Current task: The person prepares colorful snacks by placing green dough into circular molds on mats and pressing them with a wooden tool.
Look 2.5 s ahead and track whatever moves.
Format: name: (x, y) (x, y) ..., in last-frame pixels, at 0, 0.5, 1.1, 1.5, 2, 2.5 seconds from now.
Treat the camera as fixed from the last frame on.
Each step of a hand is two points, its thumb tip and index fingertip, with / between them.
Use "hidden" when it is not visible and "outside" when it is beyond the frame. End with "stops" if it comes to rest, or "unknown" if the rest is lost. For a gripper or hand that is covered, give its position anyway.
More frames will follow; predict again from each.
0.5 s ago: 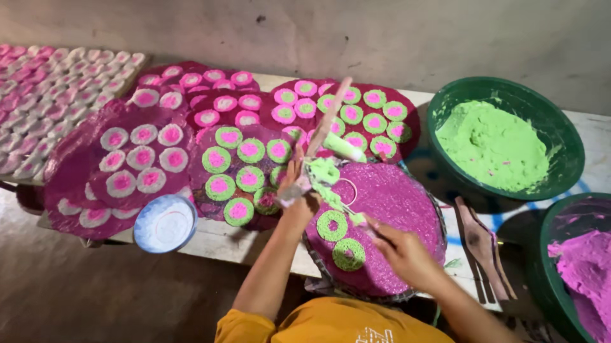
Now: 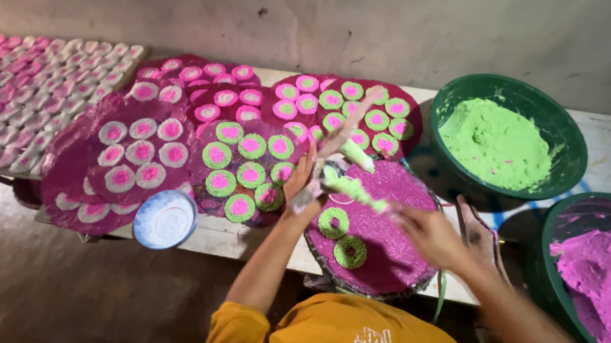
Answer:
wooden dough press with lever and plunger: (323, 177) (330, 199) (329, 203) (323, 208) (307, 189) (334, 176)
wooden dough spatula stick: (396, 212) (403, 204) (409, 201) (448, 197) (419, 208) (395, 202)
left hand: (336, 172)/(313, 139) (341, 213)/(340, 196) (337, 222)/(340, 207) (335, 203)/(335, 177) (326, 189)/(327, 181) (343, 179)/(326, 139)
right hand: (391, 223)/(387, 210) (370, 215)/(370, 204) (371, 214)/(368, 206) (409, 213)/(396, 197) (403, 214)/(400, 198) (383, 213)/(380, 203)

